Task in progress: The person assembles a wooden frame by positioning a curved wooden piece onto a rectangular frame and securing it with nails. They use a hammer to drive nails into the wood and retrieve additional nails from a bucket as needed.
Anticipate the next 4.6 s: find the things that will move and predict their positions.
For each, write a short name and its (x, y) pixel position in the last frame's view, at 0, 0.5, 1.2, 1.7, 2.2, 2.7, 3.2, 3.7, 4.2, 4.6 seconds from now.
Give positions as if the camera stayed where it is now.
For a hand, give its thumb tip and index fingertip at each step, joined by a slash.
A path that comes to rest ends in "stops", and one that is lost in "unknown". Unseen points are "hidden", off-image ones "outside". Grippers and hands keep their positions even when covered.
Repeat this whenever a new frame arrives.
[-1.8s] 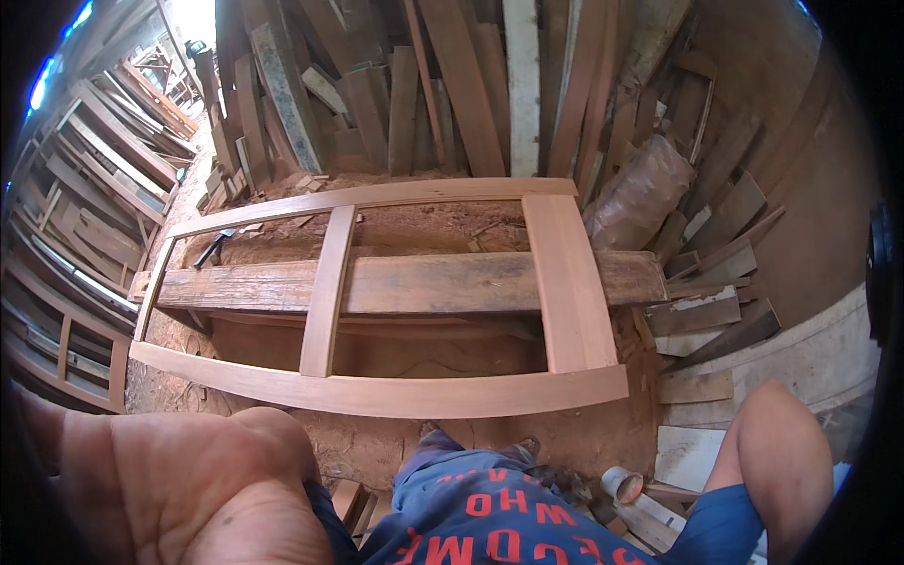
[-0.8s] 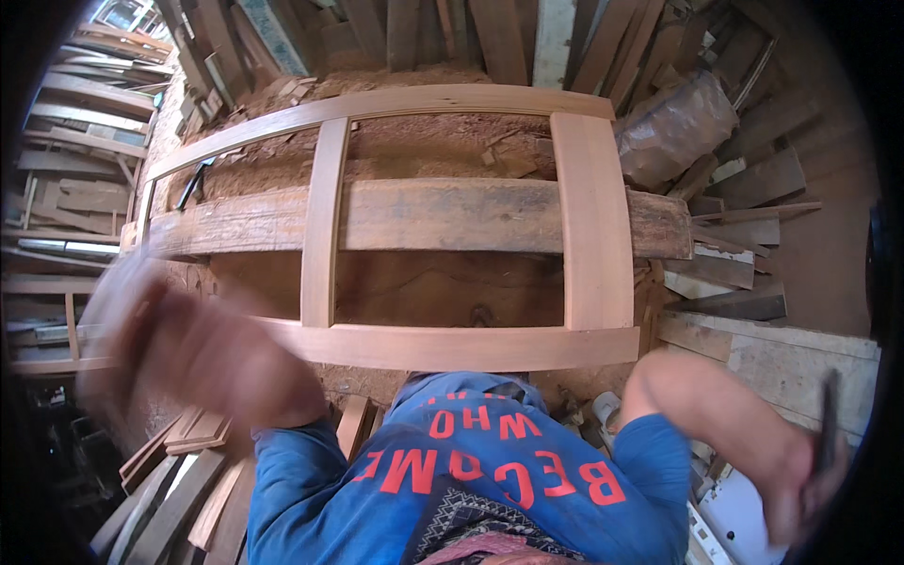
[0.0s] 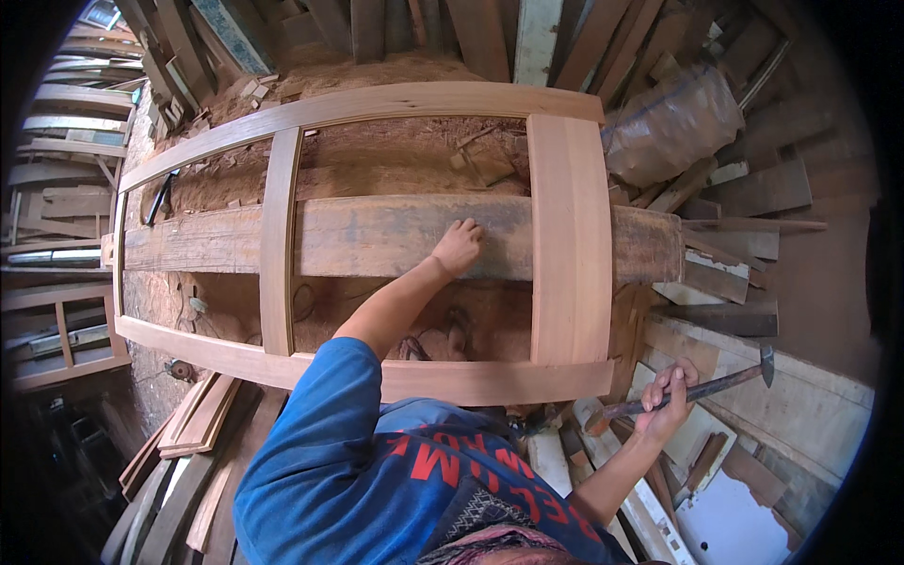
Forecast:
dark-handled cross-peen hammer: (713, 387) (703, 355) (584, 277) (355, 304) (194, 388) (157, 387) (132, 328) (141, 286) (149, 226) (156, 216)
small nail: hidden hidden hidden (363, 313) (216, 393) (168, 397) (143, 361) (143, 348) (132, 360) (129, 345)
left hand: (472, 254)/(476, 248) (486, 249)/(483, 243) (511, 263)/(510, 267) (360, 313)/(367, 315) (218, 394)/(220, 395) (167, 398)/(168, 393) (141, 362)/(144, 359) (143, 349)/(144, 347) (132, 360)/(133, 359) (130, 346)/(129, 343)
right hand: (682, 370)/(681, 358) (663, 349)/(664, 336) (551, 298)/(554, 282) (364, 332)/(358, 320) (213, 404)/(212, 399) (172, 398)/(172, 394) (142, 346)/(144, 344) (148, 307)/(151, 305) (153, 242)/(156, 241) (159, 232)/(161, 232)

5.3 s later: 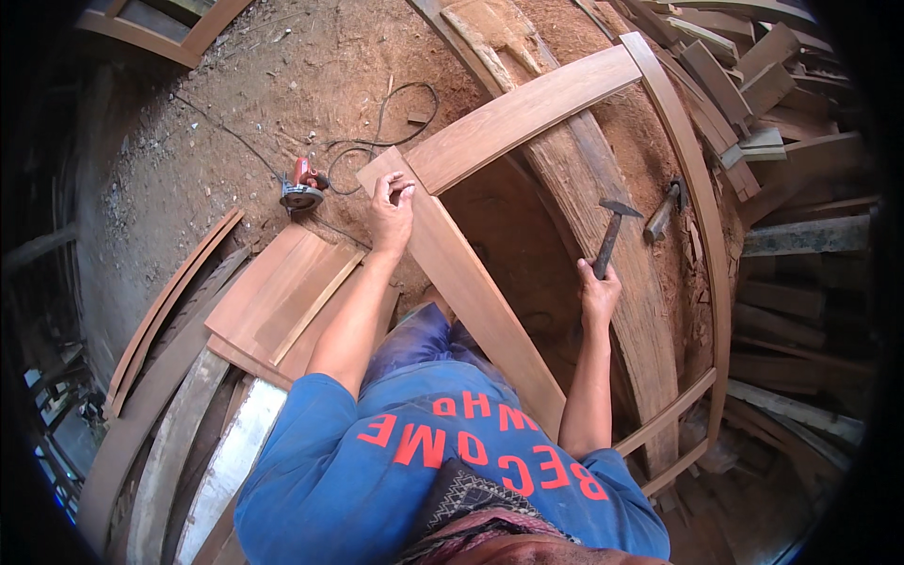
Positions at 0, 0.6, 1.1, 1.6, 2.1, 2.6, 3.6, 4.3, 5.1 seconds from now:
dark-handled cross-peen hammer: (609, 240) (521, 204) (445, 205) (444, 207) (500, 219) (503, 246) (481, 274) (439, 215) (438, 221)
left hand: (410, 187)/(401, 176) (413, 191)/(402, 179) (413, 191)/(404, 179) (414, 192)/(403, 177) (421, 156)/(404, 133) (427, 165)/(411, 153) (470, 122)/(454, 136) stops
right hand: (583, 261)/(585, 267) (511, 237)/(518, 233) (465, 241)/(464, 205) (467, 241)/(464, 208) (510, 253)/(515, 224) (517, 281)/(522, 255) (476, 301)/(489, 286) (445, 258)/(460, 232) (443, 260)/(459, 233)

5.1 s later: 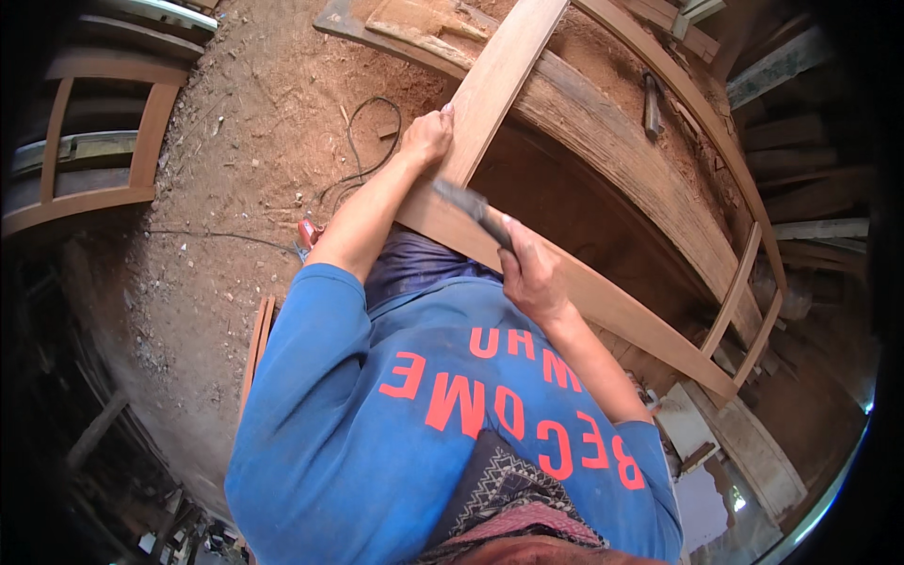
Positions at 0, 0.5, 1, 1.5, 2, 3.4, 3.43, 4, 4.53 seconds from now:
dark-handled cross-peen hammer: (480, 215) (483, 220) (474, 215) (475, 214) (534, 209) (638, 210) (636, 204) (659, 24) (640, 18)
rectangular wooden door frame: (734, 292) (734, 292) (734, 292) (734, 292) (734, 292) (734, 292) (734, 292) (755, 244) (754, 211)
small nail: hidden hidden hidden hidden hidden (592, 82) (593, 77) (501, 23) (508, 26)
left hand: (450, 106)/(443, 127) (451, 107)/(443, 126) (449, 107)/(440, 127) (451, 108)/(441, 127) (438, 103)/(429, 118) (594, 89)/(594, 84) (595, 82)/(595, 77) (507, 25)/(503, 21) (513, 27)/(510, 22)
right hand: (502, 247)/(504, 216) (499, 251)/(506, 231) (490, 245)/(497, 228) (493, 249)/(500, 233) (539, 235)/(543, 229) (623, 219)/(623, 225) (623, 215)/(622, 221) (651, 33)/(657, 39) (637, 28)/(642, 31)

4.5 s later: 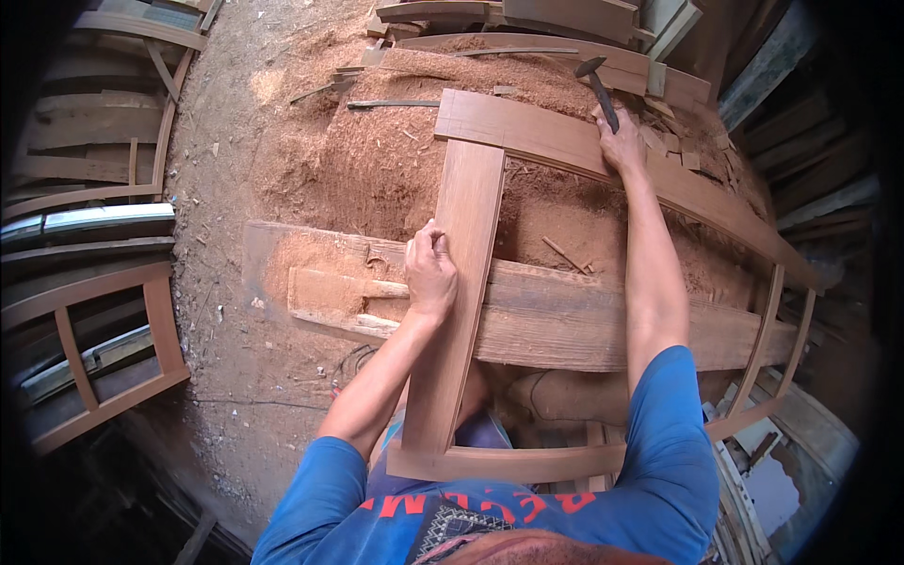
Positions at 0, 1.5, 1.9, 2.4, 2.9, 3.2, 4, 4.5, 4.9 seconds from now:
dark-handled cross-peen hammer: (602, 96) (644, 193) (577, 169) (520, 130) (566, 200) (553, 222) (520, 191) (544, 159) (598, 100)
rectangular wooden door frame: (764, 339) (770, 311) (770, 311) (770, 311) (770, 311) (770, 305) (770, 296) (803, 311) (777, 305)
small nail: (436, 229) (483, 129) (484, 127) (486, 130) (486, 129) (486, 129) (486, 129) (486, 129) hidden
left hand: (442, 237)/(437, 228) (483, 130)/(480, 123) (483, 131)/(479, 125) (485, 133)/(481, 128) (466, 86)/(458, 76) (466, 98)/(460, 92) (461, 142)/(458, 83) (452, 142)/(458, 84) (461, 141)/(460, 84)
right hand: (602, 118)/(609, 114) (617, 217)/(616, 218) (579, 203)/(581, 182) (536, 181)/(537, 141) (568, 231)/(573, 215) (558, 256)/(561, 238) (530, 226)/(540, 199) (555, 191)/(561, 175) (604, 129)/(604, 121)

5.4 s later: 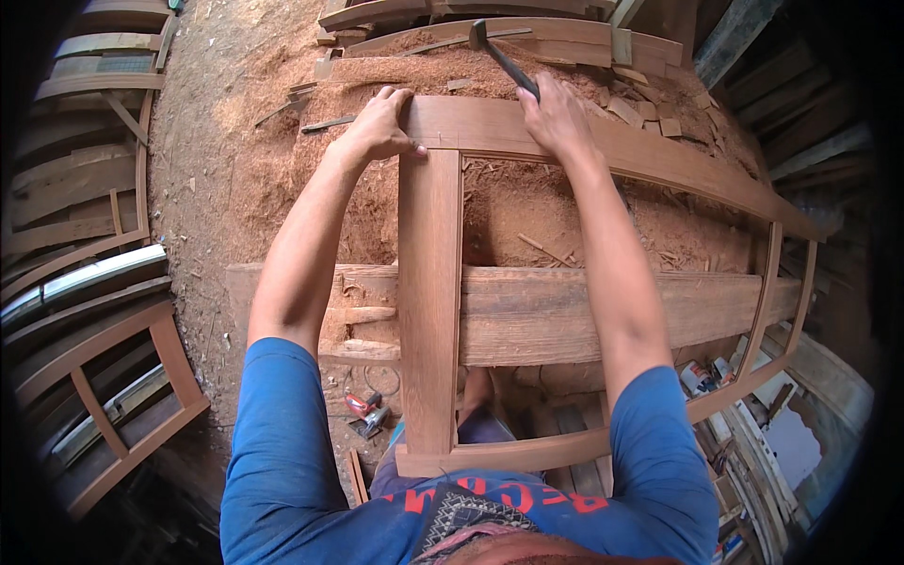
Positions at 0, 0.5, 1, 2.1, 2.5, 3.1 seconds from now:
dark-handled cross-peen hammer: (508, 66) (497, 69) (515, 110) (582, 192) (593, 304) (580, 309)
rectangular wooden door frame: (766, 299) (754, 281) (739, 262) (736, 261) (750, 277) (762, 293)
left hand: (418, 154)/(409, 93) (405, 78)/(402, 97) (409, 82)/(400, 99) (402, 78)/(402, 90) (397, 78)/(395, 91) (370, 394)/(359, 379)
right hand: (524, 93)/(535, 95) (511, 94)/(522, 95) (522, 151)/(521, 136) (571, 225)/(570, 219) (574, 326)/(582, 329) (590, 337)/(599, 317)

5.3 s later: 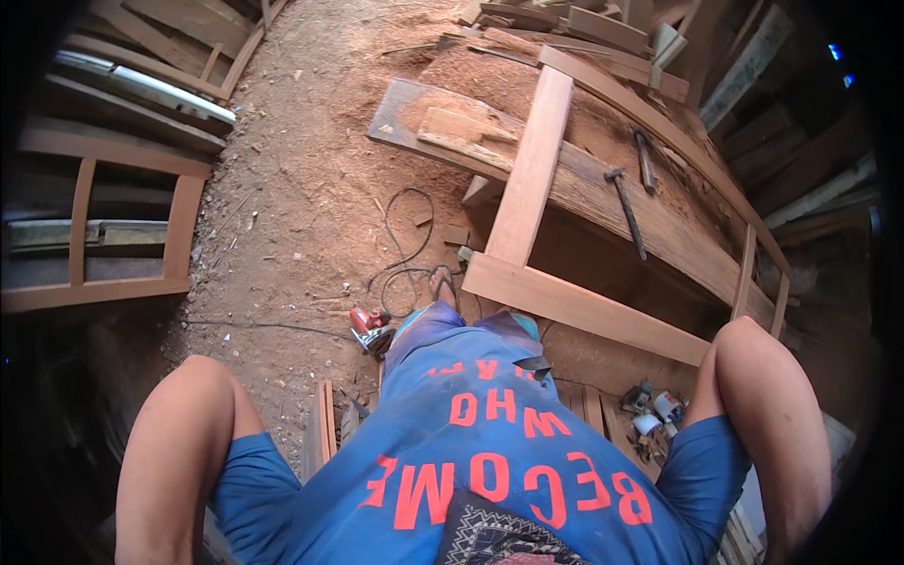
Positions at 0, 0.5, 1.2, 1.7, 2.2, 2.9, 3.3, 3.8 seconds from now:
right hand: (618, 435)/(580, 416) (694, 450)/(683, 446) (699, 432)/(701, 424) (606, 454)/(605, 449) (650, 433)/(649, 429) (658, 442)/(656, 439) (644, 454)/(642, 451) (675, 437)/(672, 437)

